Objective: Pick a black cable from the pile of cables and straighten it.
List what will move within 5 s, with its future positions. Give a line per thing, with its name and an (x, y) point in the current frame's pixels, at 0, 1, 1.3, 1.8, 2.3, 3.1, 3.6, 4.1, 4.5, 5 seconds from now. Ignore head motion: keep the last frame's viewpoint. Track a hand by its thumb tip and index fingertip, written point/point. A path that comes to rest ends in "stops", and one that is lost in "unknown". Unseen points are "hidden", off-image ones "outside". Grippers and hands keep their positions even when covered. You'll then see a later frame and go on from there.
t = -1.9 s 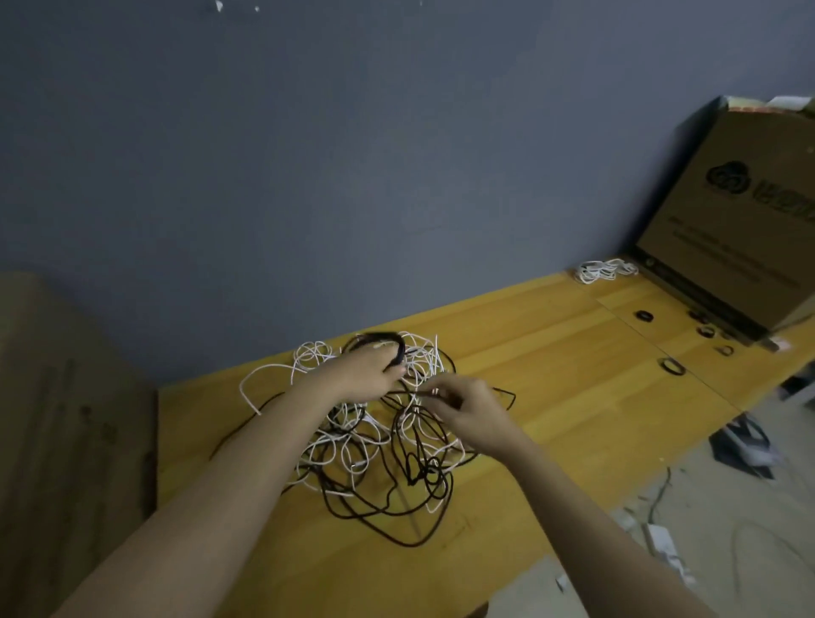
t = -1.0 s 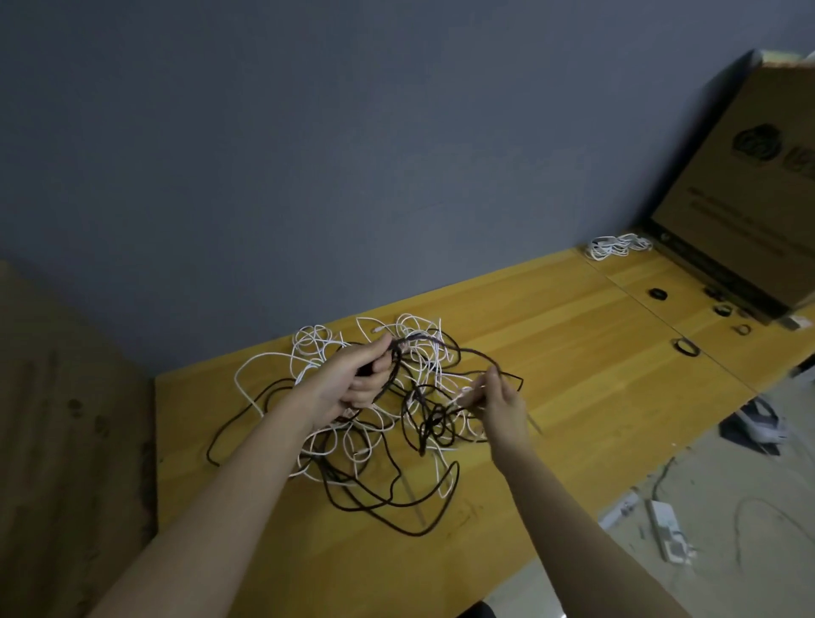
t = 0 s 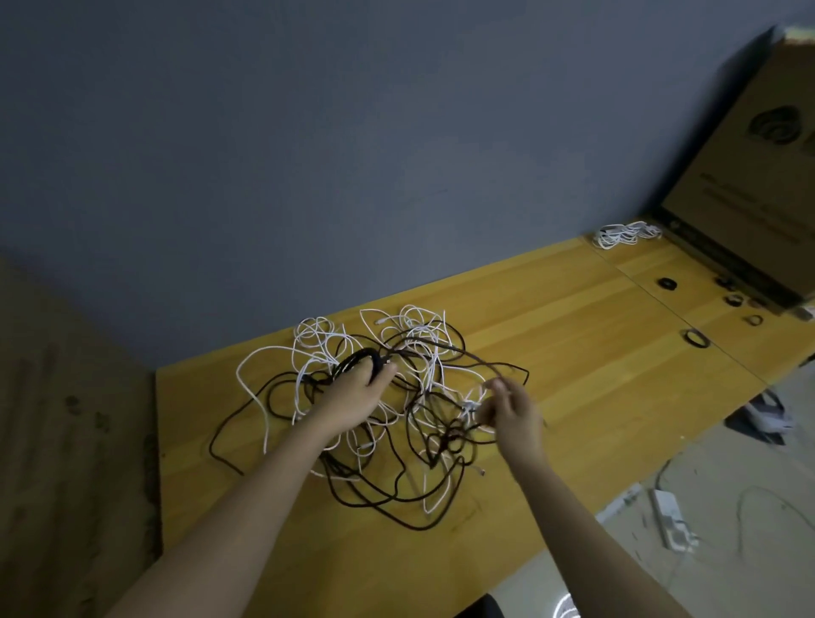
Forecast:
black cable: (414, 389) (408, 431) (420, 433) (342, 346) (374, 321) (376, 339) (379, 366) (415, 284) (463, 165) (403, 340)
white cable: (423, 350) (423, 350) (428, 362) (438, 374) (444, 345) (422, 372) stops
left hand: (398, 362)/(380, 389) (430, 447)/(411, 432) (410, 425)/(380, 436) (330, 326)/(313, 348) (362, 303)/(348, 327) (359, 306)/(352, 332) (345, 324)/(349, 347) (373, 264)/(381, 287) (402, 175)/(415, 206) (399, 307)/(400, 323)
right hand: (496, 386)/(480, 390) (445, 460)/(424, 445) (451, 420)/(448, 425) (524, 397)/(524, 405) (488, 299)/(475, 295) (416, 366)/(407, 361) (418, 402)/(420, 371) (470, 334)/(465, 333) (536, 192)/(533, 193) (466, 353)/(452, 330)

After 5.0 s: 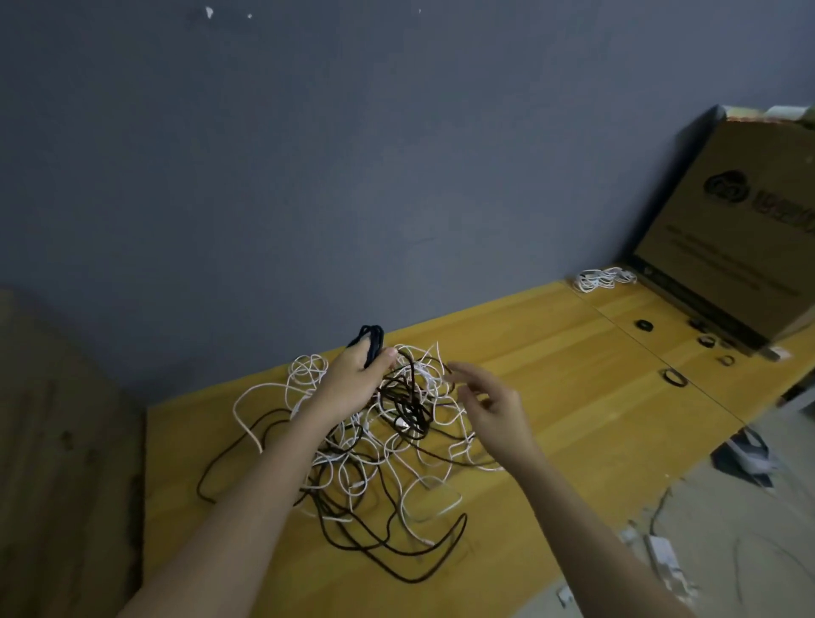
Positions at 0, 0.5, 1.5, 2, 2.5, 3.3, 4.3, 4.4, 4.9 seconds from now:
black cable: (397, 376) (393, 379) (387, 356) (402, 342) (398, 372) (398, 369) outside outside (380, 267)
left hand: (394, 345)/(395, 360) (401, 359)/(385, 367) (372, 352)/(367, 352) (396, 342)/(395, 337) (373, 361)/(370, 351) (382, 359)/(379, 353) outside outside (357, 255)/(346, 265)
right hand: (456, 388)/(443, 366) (411, 406)/(418, 396) (516, 360)/(505, 361) (411, 355)/(425, 339) (449, 348)/(437, 354) (485, 351)/(478, 335) (486, 125)/(482, 127) (520, 41)/(519, 38) (461, 312)/(454, 315)

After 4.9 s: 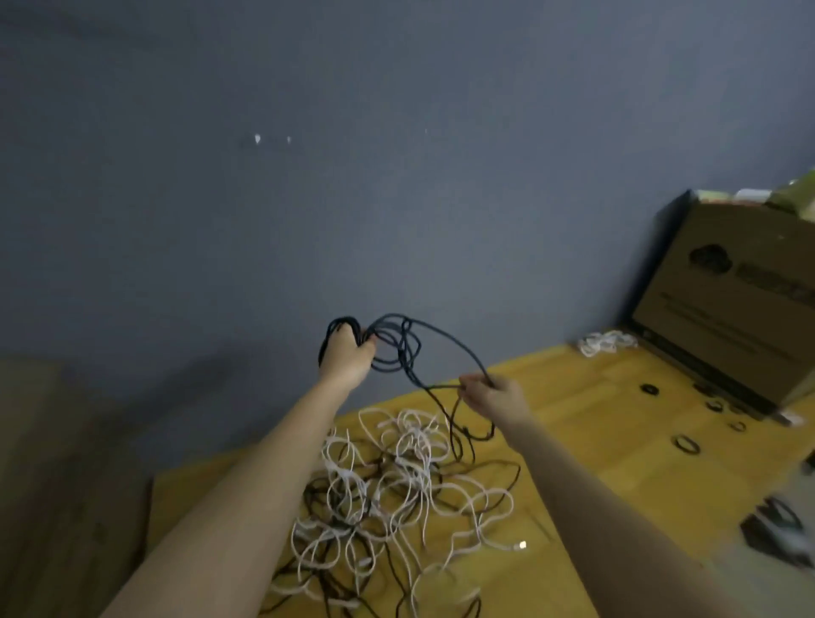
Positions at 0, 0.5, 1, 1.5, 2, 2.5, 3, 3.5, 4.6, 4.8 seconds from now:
black cable: (392, 344) (413, 515) (411, 523) (406, 524) (399, 526) (405, 473) (428, 483) (401, 466) (419, 437) (420, 433)
left hand: (371, 335)/(361, 343) (394, 505)/(385, 508) (398, 511)/(387, 513) (388, 515)/(379, 521) (378, 520)/(374, 527) (381, 485)/(374, 494) (421, 487)/(410, 495) (370, 468)/(366, 482) (401, 418)/(402, 439) (400, 410)/(404, 431)
right hand: (468, 386)/(462, 389) (492, 541)/(489, 539) (466, 525)/(455, 500) (453, 532)/(447, 509) (449, 530)/(442, 527) (482, 426)/(469, 426) (452, 439)/(460, 451) (490, 437)/(483, 447) (446, 463)/(442, 450) (446, 473)/(444, 469)

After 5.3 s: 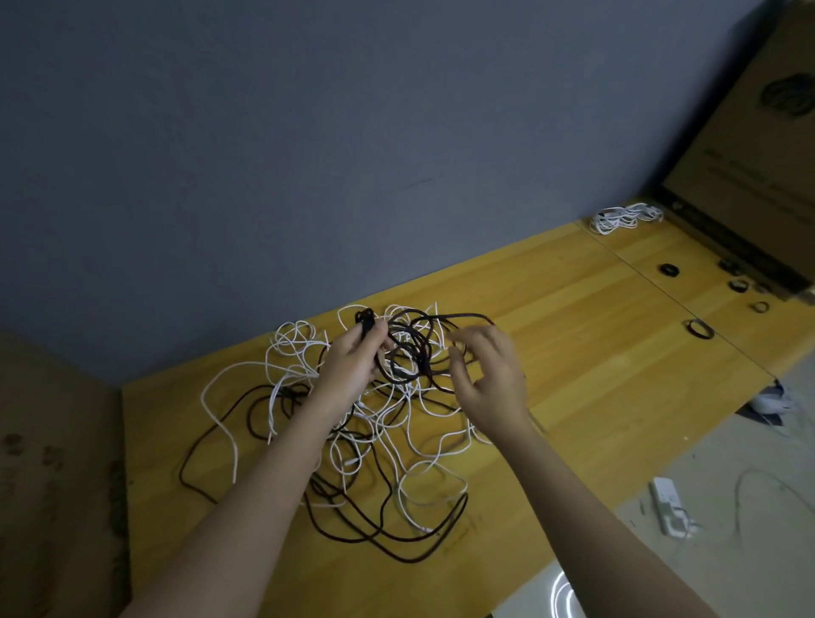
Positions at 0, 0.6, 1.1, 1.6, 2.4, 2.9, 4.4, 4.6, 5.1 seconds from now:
black cable: (407, 344) (425, 367) (426, 359) (431, 373) (424, 383) (430, 385) (410, 355) (415, 357) (417, 361)
left hand: (383, 320)/(391, 348) (406, 334)/(409, 356) (412, 328)/(414, 349) (440, 359)/(401, 375) (435, 410)/(412, 406) (365, 331)/(378, 341) (389, 299)/(390, 325) (404, 306)/(405, 331) (406, 314)/(410, 331)
right hand: (452, 347)/(446, 333) (448, 357)/(445, 342) (452, 370)/(457, 339) (450, 363)/(436, 326) (431, 388)/(418, 371) (459, 381)/(450, 374) (461, 404)/(463, 347) (468, 384)/(466, 333) (475, 360)/(477, 351)

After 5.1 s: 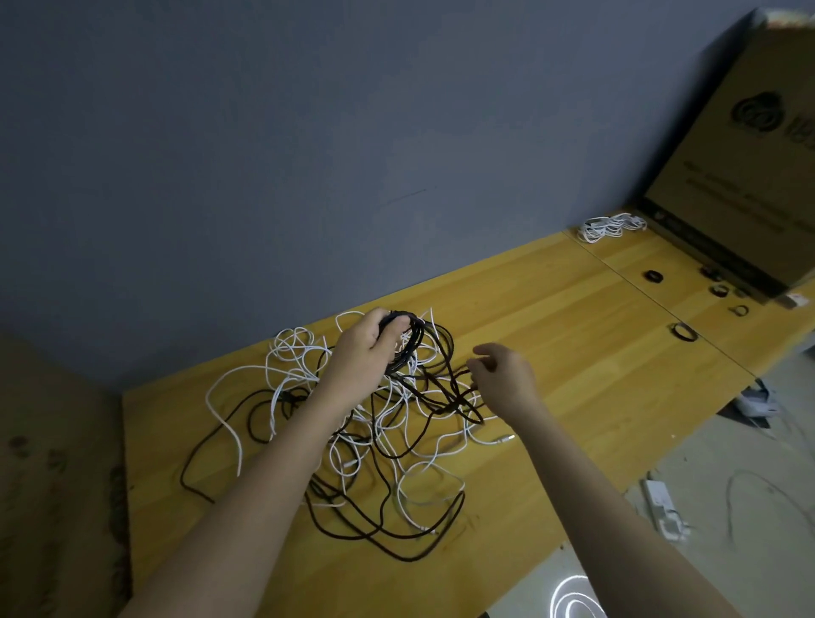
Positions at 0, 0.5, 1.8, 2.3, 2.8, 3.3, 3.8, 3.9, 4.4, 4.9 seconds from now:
black cable: (415, 359) (418, 366) (409, 357) (399, 354) (394, 363) (390, 363) (385, 349) (391, 349) (377, 335) (343, 324)
left hand: (404, 314)/(408, 330) (405, 319)/(405, 350) (381, 301)/(377, 333) (377, 302)/(364, 337) (375, 311)/(364, 349) (377, 309)/(360, 350) (357, 287)/(347, 326) (365, 286)/(355, 324) (332, 271)/(340, 309) (267, 273)/(287, 298)
right hand: (470, 359)/(472, 351) (463, 366)/(471, 389) (460, 353)/(488, 286) (407, 371)/(432, 328) (427, 344)/(477, 271) (453, 344)/(450, 319) (436, 381)/(433, 369) (424, 380)/(442, 339) (410, 365)/(413, 351) (464, 368)/(457, 372)

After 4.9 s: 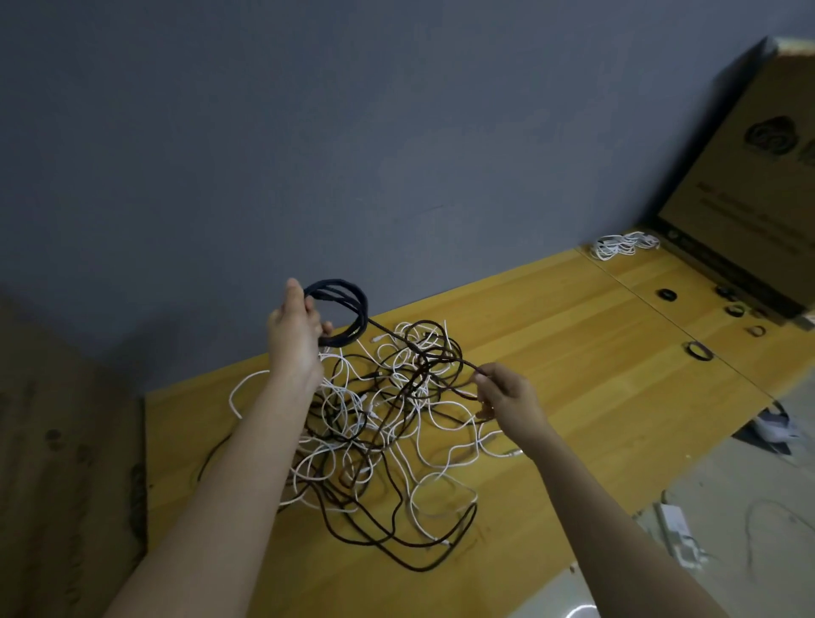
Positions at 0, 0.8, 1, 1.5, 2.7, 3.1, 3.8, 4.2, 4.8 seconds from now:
black cable: (363, 331) (409, 337) (404, 335) (419, 375) (417, 371) (389, 340) (403, 329) (380, 343) (431, 392)
left hand: (294, 280)/(313, 305) (372, 273)/(378, 312) (365, 273)/(376, 308) (424, 356)/(398, 364) (407, 363)/(398, 346) (349, 317)/(333, 313) (415, 326)/(403, 316) (359, 293)/(372, 303) (428, 347)/(404, 378)
right hand: (479, 378)/(472, 382) (426, 380)/(431, 377) (428, 396)/(432, 389) (456, 397)/(453, 391) (461, 381)/(450, 391) (535, 406)/(523, 412) (429, 379)/(421, 370) (425, 426)/(427, 419) (475, 368)/(477, 370)

